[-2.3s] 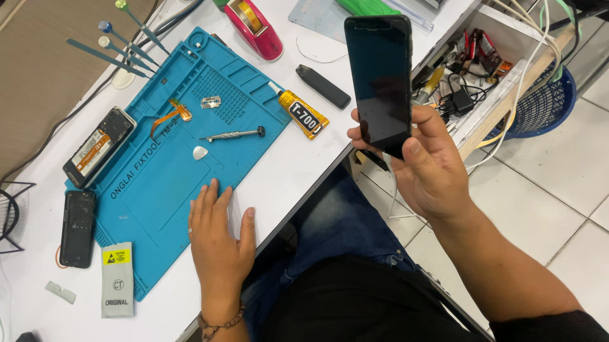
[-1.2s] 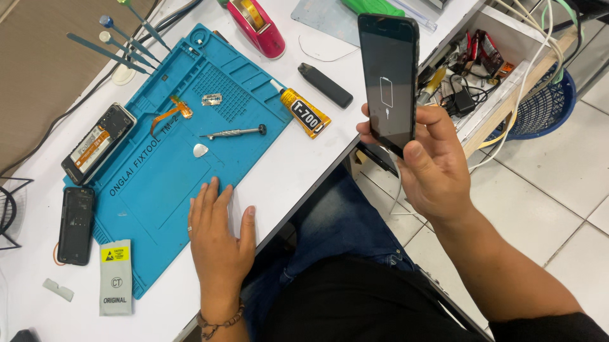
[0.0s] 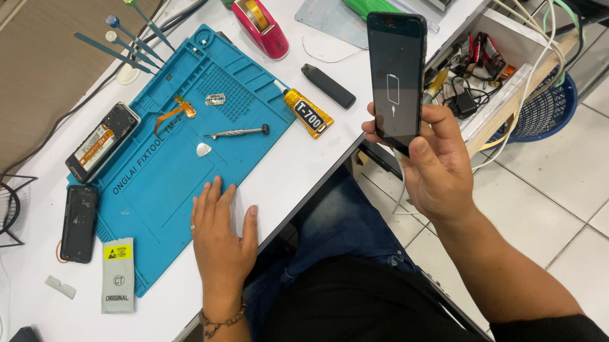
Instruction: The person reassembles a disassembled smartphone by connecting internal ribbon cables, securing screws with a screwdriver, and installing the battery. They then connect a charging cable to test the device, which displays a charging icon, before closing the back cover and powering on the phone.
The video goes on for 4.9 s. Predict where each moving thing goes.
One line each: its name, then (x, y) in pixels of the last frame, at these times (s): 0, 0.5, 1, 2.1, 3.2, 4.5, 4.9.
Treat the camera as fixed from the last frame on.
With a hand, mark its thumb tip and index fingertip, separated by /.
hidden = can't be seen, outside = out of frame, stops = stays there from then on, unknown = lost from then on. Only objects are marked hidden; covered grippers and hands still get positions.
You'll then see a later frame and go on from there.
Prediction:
black smartphone with exposed battery: (396, 82) (396, 82) (394, 83) (393, 85) (389, 87) (277, 186) (261, 194)
white charging cable: (402, 188) (401, 188) (401, 189) (401, 191) (399, 192) (459, 171) (321, 199)
left hand: (251, 209)/(233, 188) (251, 209)/(233, 188) (251, 208)/(231, 186) (250, 208)/(230, 190) (251, 208)/(230, 189) (307, 214)/(298, 183) (294, 200)/(278, 182)
right hand: (417, 144)/(411, 113) (416, 144)/(410, 112) (416, 143)/(409, 114) (416, 144)/(407, 114) (413, 146)/(401, 118) (312, 217)/(307, 192) (318, 216)/(319, 186)

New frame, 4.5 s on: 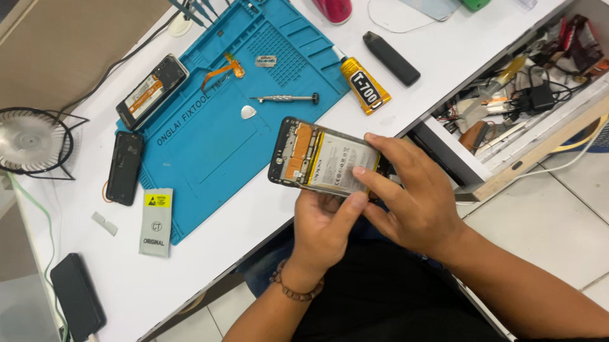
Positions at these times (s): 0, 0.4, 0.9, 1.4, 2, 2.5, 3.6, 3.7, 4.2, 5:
black smartphone with exposed battery: (328, 160) (306, 166) (308, 168) (312, 170) (308, 172) (312, 174) (314, 177) (314, 175) (306, 174) (293, 179)
white charging cable: (552, 169) (369, 180) (376, 185) (377, 185) (377, 188) (382, 192) (384, 195) (384, 195) (402, 196) (412, 214)
left hand: (355, 194)/(347, 160) (340, 177)/(324, 156) (341, 180)/(321, 154) (345, 182)/(324, 155) (341, 184)/(321, 156) (344, 187)/(322, 157) (345, 188)/(321, 157) (345, 188)/(321, 156) (330, 182)/(307, 152) (297, 198)/(304, 166)
right hand: (362, 197)/(362, 170) (364, 198)/(371, 166) (364, 187)/(372, 178) (368, 188)/(379, 179) (365, 188)/(370, 178) (370, 192)/(376, 182) (372, 196)/(378, 183) (372, 196)/(379, 182) (389, 191)/(392, 181) (387, 217)/(393, 204)

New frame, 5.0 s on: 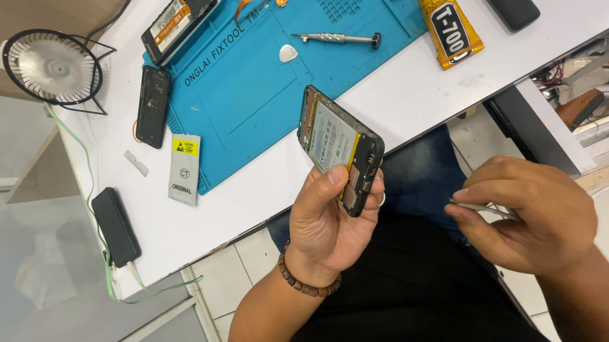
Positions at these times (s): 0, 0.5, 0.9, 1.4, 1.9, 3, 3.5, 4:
black smartphone with exposed battery: (340, 148) (347, 155) (367, 164) (336, 179) (372, 270) (367, 284) stops
white charging cable: (481, 207) (455, 199) hidden hidden hidden hidden hidden hidden
left hand: (343, 173)/(354, 132) (349, 182)/(367, 141) (372, 190)/(381, 148) (358, 197)/(370, 158) (357, 280)/(351, 235) (363, 276)/(365, 261) (358, 275)/(362, 259) (364, 277)/(367, 263)
right hand: (448, 207)/(462, 194) (433, 192)/(441, 187) (457, 182)/(475, 159) (394, 193)/(410, 163) (391, 272)/(383, 242) (379, 276)/(384, 268) stops

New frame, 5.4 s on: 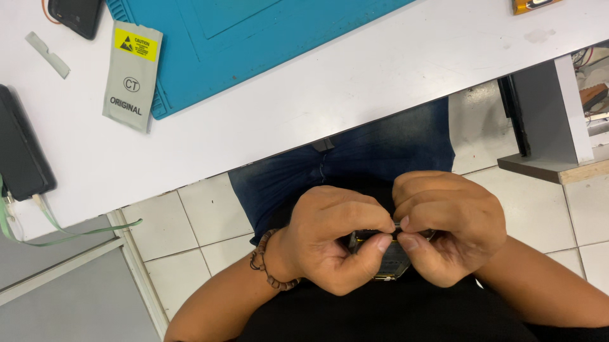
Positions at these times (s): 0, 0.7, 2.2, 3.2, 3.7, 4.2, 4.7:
black smartphone with exposed battery: (388, 252) (388, 256) (374, 213) (244, 13) (233, 19) (236, 23) (237, 24)
left hand: (387, 232)/(390, 231) (388, 235)/(387, 240) (378, 208)/(374, 176) (273, 51)/outside (268, 43)/outside (272, 46)/outside (273, 48)/outside
right hand: (405, 231)/(407, 228) (407, 237)/(407, 240) (405, 201)/(402, 188) outside outside outside outside

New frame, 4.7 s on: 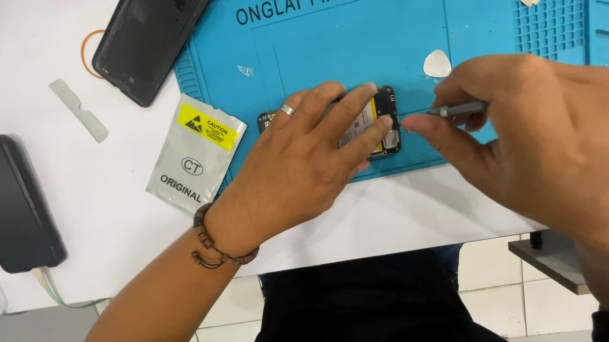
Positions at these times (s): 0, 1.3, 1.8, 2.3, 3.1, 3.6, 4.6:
black smartphone with exposed battery: (331, 127) (329, 130) (330, 129) (331, 130) (332, 128) (328, 143) (327, 135)
silver precision screwdriver: (457, 110) (444, 86) (452, 88) (445, 88) (534, 69) (562, 76) (559, 88)
left hand: (364, 155)/(381, 121) (352, 138)/(386, 121) (348, 141)/(388, 125) (347, 138)/(388, 124) (366, 161)/(369, 103) (336, 144)/(332, 92) (199, 58)/(219, 71)
right hand: (414, 115)/(446, 103) (401, 105)/(439, 81) (400, 96)/(452, 70) (399, 108)/(449, 63) (500, 57)/(539, 35) (570, 93)/(576, 95) (321, 173)/(296, 116)

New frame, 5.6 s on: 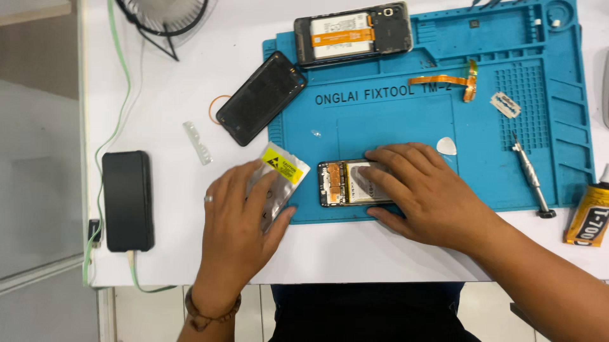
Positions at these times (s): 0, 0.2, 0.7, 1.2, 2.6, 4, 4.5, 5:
black smartphone with exposed battery: (369, 182) (365, 182) (365, 182) (363, 182) (368, 183) (425, 131) (426, 139) (369, 185)
silver anti-static pouch with yellow label: (272, 186) (263, 184) (224, 195) (211, 198) stops
black phone back cover: (261, 98) (261, 98) (261, 98) (263, 96) (294, 160) (333, 184) (333, 187) (324, 196)
left hand: (291, 204)/(274, 177) (271, 215)/(270, 199) (195, 210)/(201, 205) (273, 126)/(246, 74) (292, 172)/(258, 139) (314, 190)/(287, 148) (306, 188)/(291, 156) (284, 185)/(298, 154)
right hand: (366, 212)/(365, 171) (376, 199)/(376, 161) (415, 187)/(421, 147) (386, 207)/(395, 162) (389, 212)/(389, 149) (471, 130)/(409, 117) (470, 154)/(406, 127) (380, 226)/(368, 153)

